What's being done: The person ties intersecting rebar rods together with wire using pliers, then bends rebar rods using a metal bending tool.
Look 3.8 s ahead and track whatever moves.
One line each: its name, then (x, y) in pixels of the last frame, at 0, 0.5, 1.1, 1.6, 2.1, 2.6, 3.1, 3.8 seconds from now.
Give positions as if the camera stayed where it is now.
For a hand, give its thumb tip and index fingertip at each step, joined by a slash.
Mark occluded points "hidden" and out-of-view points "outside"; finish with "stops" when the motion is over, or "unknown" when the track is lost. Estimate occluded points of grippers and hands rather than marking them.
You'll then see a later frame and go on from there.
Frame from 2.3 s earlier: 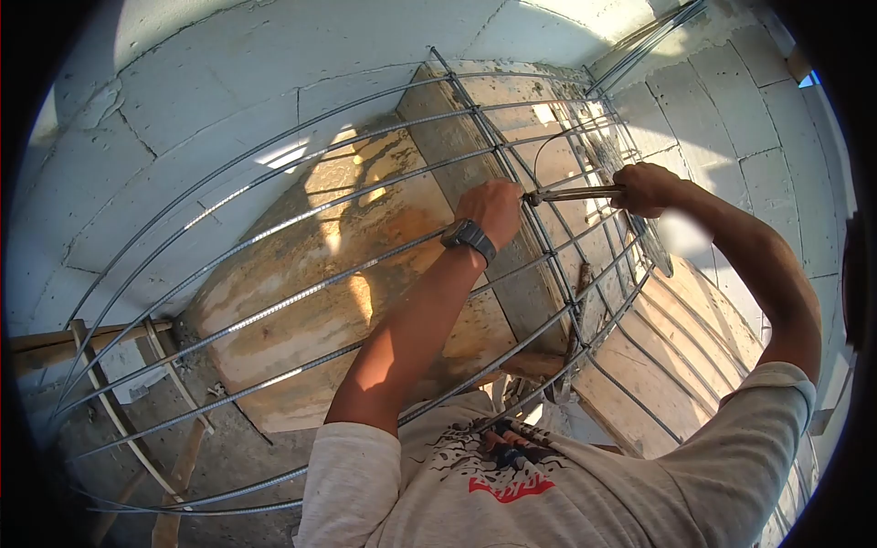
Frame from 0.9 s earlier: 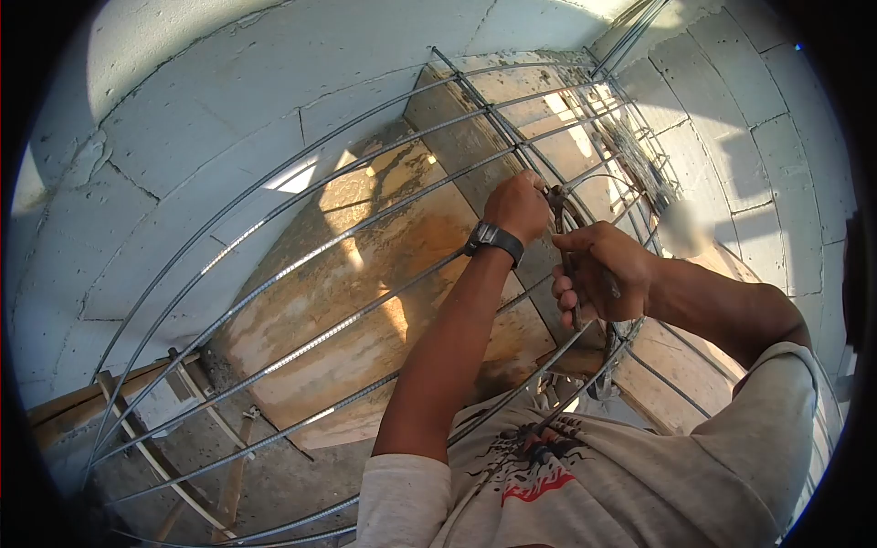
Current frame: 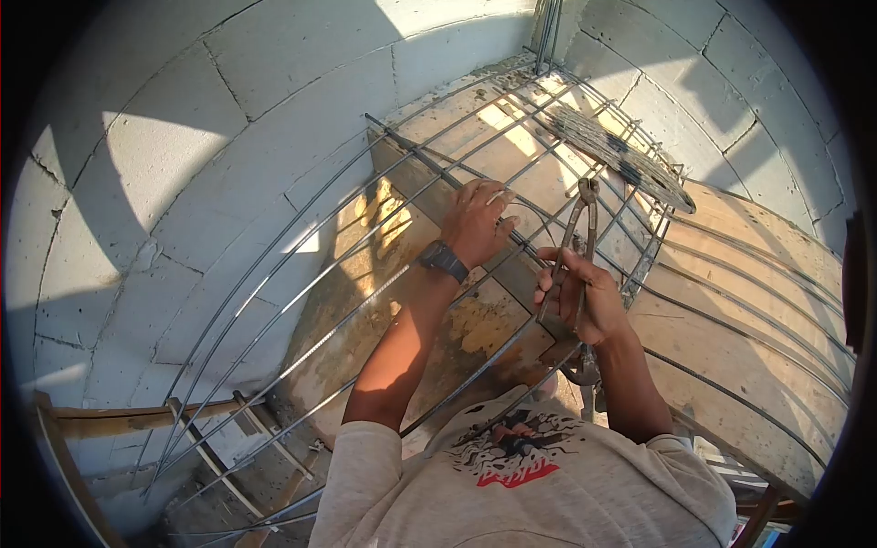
long metal pliers: (578, 240) (538, 243) (509, 217) (524, 210) (509, 240) (563, 235) (581, 234) (565, 241)
short piece of tie wire: hidden hidden (446, 237) (438, 231) (426, 218) (509, 147) (459, 131) (527, 145)
left hand: (510, 214)/(512, 194) (445, 216)/(452, 207) (454, 235)/(463, 227) (450, 225)/(456, 215) (443, 203)/(446, 200) (512, 178)/(510, 176) (487, 160)/(489, 160) (520, 175)/(522, 173)
right hand: (571, 247)/(539, 256) (549, 272)/(554, 283) (518, 256)/(533, 266) (520, 258)/(535, 271) (517, 265)/(534, 282) (562, 259)/(548, 278) (584, 265)/(562, 278) (570, 272)/(552, 285)

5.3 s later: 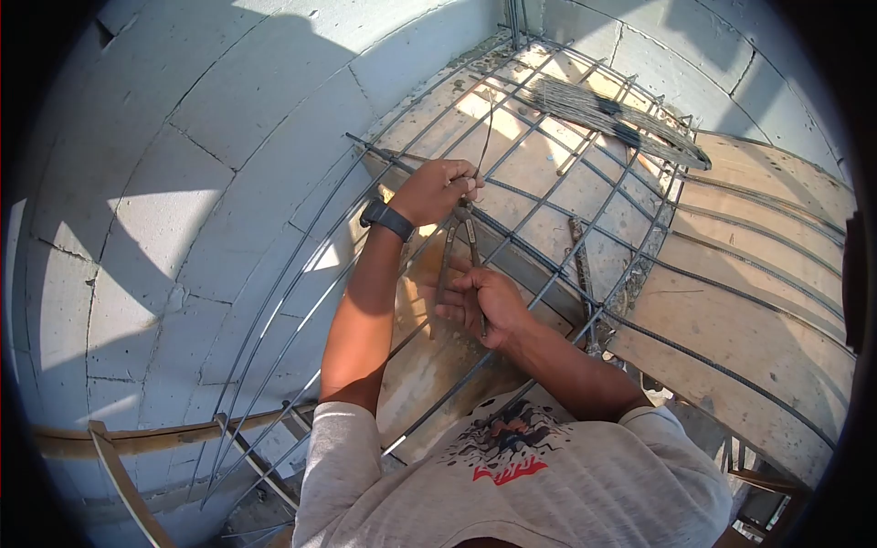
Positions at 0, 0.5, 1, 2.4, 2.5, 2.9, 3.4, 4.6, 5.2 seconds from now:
long metal pliers: (460, 253) (459, 253) (413, 313) (458, 217) (471, 229) (438, 192) (427, 121) (412, 164) (411, 165)
short piece of tie wire: (488, 137) (483, 144) (341, 138) (383, 236) (383, 235) (383, 236) (385, 234) (377, 234) (376, 229)
left hand: (470, 185)/(473, 192) (477, 196)/(481, 200) (361, 157)/(371, 152) (383, 247)/(387, 246) (386, 248)/(391, 249) (382, 250)/(386, 247) (386, 250)/(392, 247) (379, 250)/(382, 243) (378, 247)/(380, 239)
right hand: (457, 281)/(439, 260) (455, 244)/(437, 262) (424, 326)/(421, 343) (482, 243)/(495, 229) (495, 243)/(511, 237) (465, 193)/(486, 206) (457, 127)/(475, 157) (424, 156)/(447, 168) (421, 162)/(440, 180)

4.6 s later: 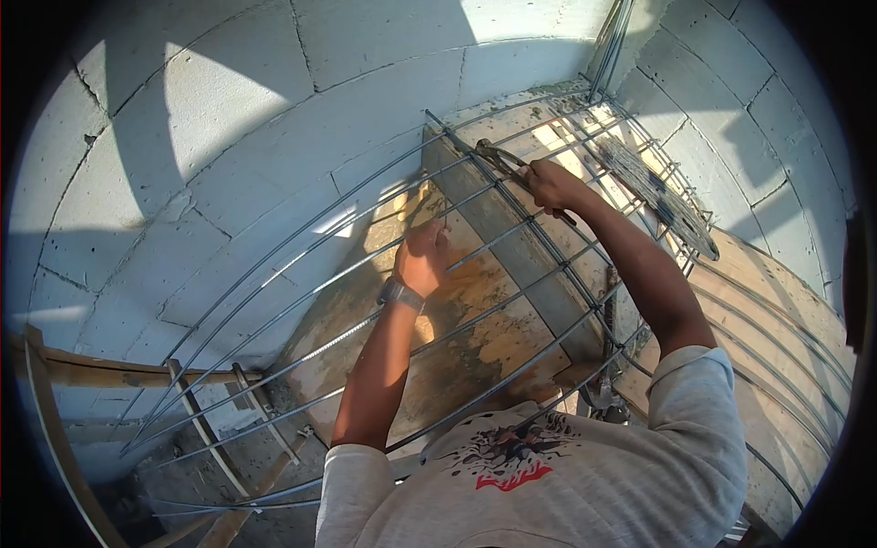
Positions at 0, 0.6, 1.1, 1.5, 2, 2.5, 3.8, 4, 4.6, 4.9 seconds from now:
long metal pliers: (511, 167) (508, 168) (506, 173) (487, 115) (509, 133) (601, 260) (606, 272) stops
short piece of tie wire: (445, 219) (447, 213) (445, 217) (446, 216) (445, 213) (516, 222) (550, 482) (546, 481) (519, 460) (540, 441)
left hand: (442, 236)/(445, 230) (444, 232)/(446, 226) (444, 232)/(447, 228) (444, 232)/(445, 227) (442, 231)/(443, 228) (496, 279)/(503, 263) (536, 502)/(550, 487) (530, 508)/(536, 490) (495, 472)/(497, 450) (441, 455)/(438, 443)
right hand: (522, 164)/(535, 184) (516, 169)/(526, 192) (514, 177)/(514, 198) (498, 123)/(495, 135) (514, 147)/(511, 164) (610, 299)/(626, 276) (565, 481)/(560, 473) (563, 476)/(558, 470) (546, 460)/(545, 454) (555, 454)/(543, 454)

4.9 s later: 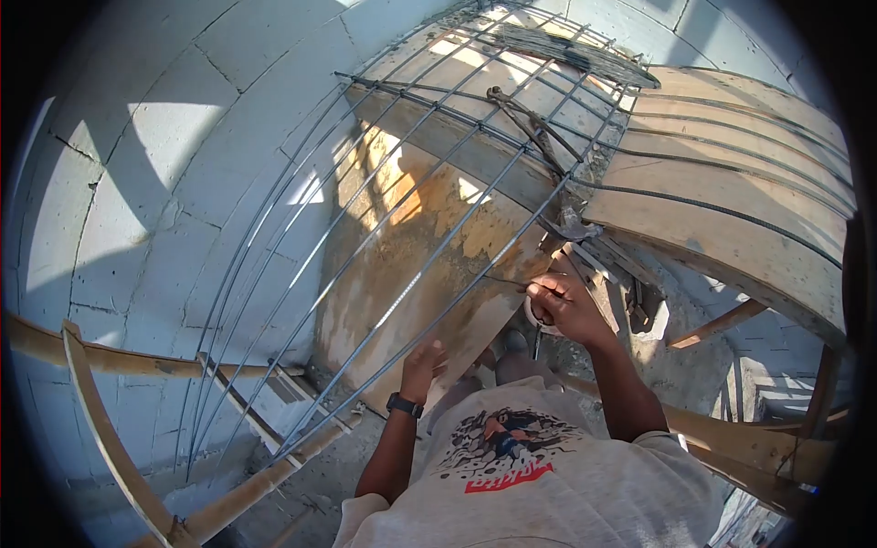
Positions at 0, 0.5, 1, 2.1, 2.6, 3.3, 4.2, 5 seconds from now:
short piece of tie wire: (510, 281) (598, 290) (510, 326) (547, 400) (514, 384) hidden hidden (451, 402)
metal rebar bending tool: hidden (536, 360) (536, 360) (536, 360) (536, 360) (536, 360) (536, 377) (569, 398)
left hand: (443, 348)/(441, 340) (453, 337)/(451, 327) (459, 356)/(458, 348) (551, 398)/(556, 393) (515, 369)/(519, 367) (466, 405)/(462, 407) stops
right hand: (531, 291)/(522, 298) (614, 303)/(600, 307) (519, 347)/(521, 346) (546, 421)/(536, 424) (519, 403)/(513, 413) (536, 364)/(551, 361) (529, 371)/(535, 373) (555, 391)/(563, 400)

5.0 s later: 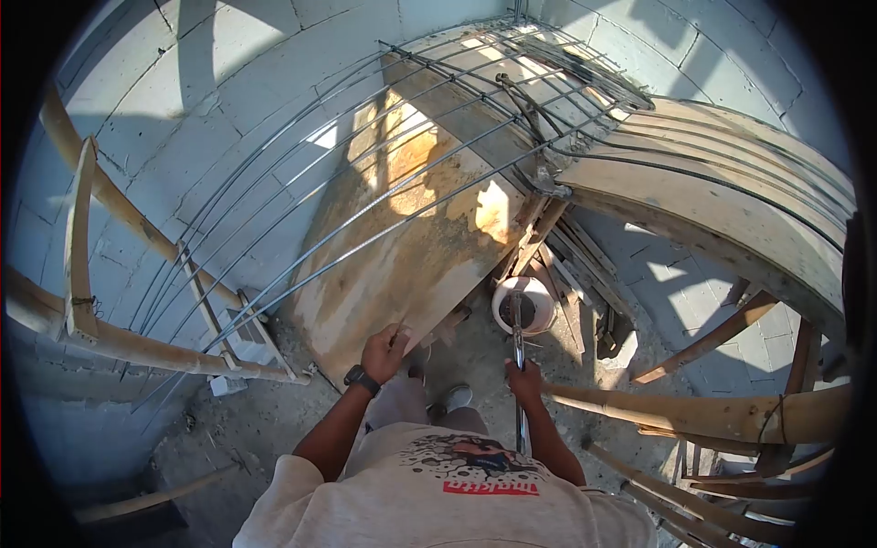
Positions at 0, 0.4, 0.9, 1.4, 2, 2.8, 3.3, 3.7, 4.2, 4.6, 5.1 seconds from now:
short piece of tie wire: (399, 329) (335, 269) (357, 225) (374, 192) (369, 186) (372, 189) (365, 199) hidden hidden hidden (385, 218)
metal rebar bending tool: (519, 363) (525, 287) (549, 223) (553, 192) (553, 179) (562, 180) (558, 176) (556, 174) (579, 209) (565, 203) (559, 196)
left hand: (407, 334)/(407, 334) (351, 263)/(349, 258) (378, 210)/(372, 217) (385, 195)/(380, 212) (384, 190)/(378, 208) (385, 194)/(379, 210) (382, 200)/(376, 193) (390, 240)/(388, 230) (396, 221)/(383, 235) (397, 221)/(388, 237) (397, 218)/(391, 238)
right hand: (506, 360)/(513, 373) (512, 300)/(520, 304) (535, 219)/(534, 230) (543, 186)/(539, 200) (534, 184)/(541, 195) (543, 181)/(549, 195) (545, 176)/(552, 186) (543, 176)/(553, 190) (558, 207)/(565, 220) (559, 214)/(571, 211) (554, 202)/(567, 198)

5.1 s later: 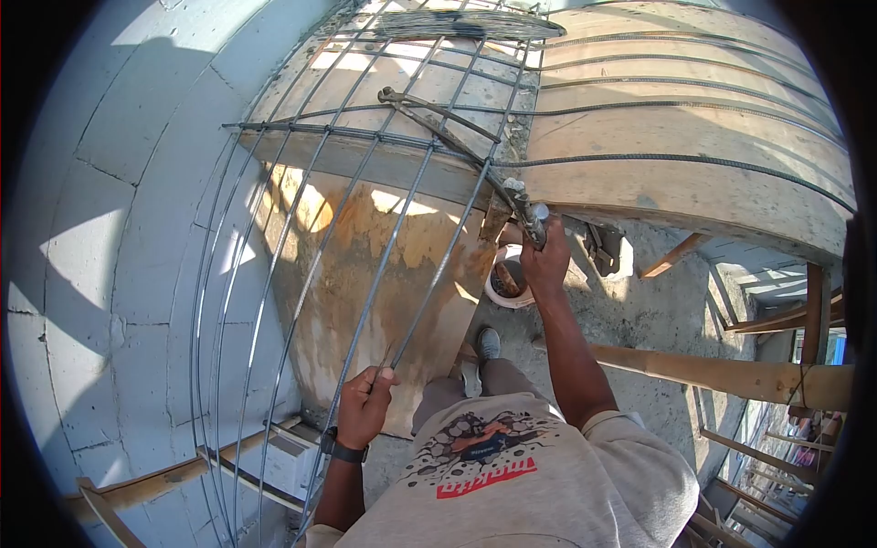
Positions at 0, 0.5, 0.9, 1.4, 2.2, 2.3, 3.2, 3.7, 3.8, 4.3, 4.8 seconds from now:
short piece of tie wire: (377, 375) (414, 429) (451, 477) (423, 518) (338, 542) (331, 538) (375, 517) hidden hidden hidden hidden
metal rebar bending tool: (537, 236) (541, 221) (541, 218) (494, 403) (405, 488) (400, 490) (430, 489) (477, 494) (473, 500) (465, 512) (502, 472)
left hand: (389, 372)/(395, 387) (386, 363)/(390, 374) (443, 478)/(433, 474) (430, 516)/(427, 514) (341, 547)/(349, 545) (335, 544)/(341, 542) (379, 523)/(382, 516) (362, 528)/(362, 532) (363, 525)/(364, 529) (391, 528)/(394, 522) (417, 505)/(418, 503)
right hand: (526, 229)/(538, 217) (520, 224)/(540, 222) (521, 241)/(540, 222) (488, 414)/(492, 408) (408, 501)/(412, 494) (405, 502)/(410, 496) (432, 504)/(444, 495) (467, 501)/(474, 505) (466, 507)/(472, 512) (460, 519)/(460, 521) (500, 489)/(503, 482)

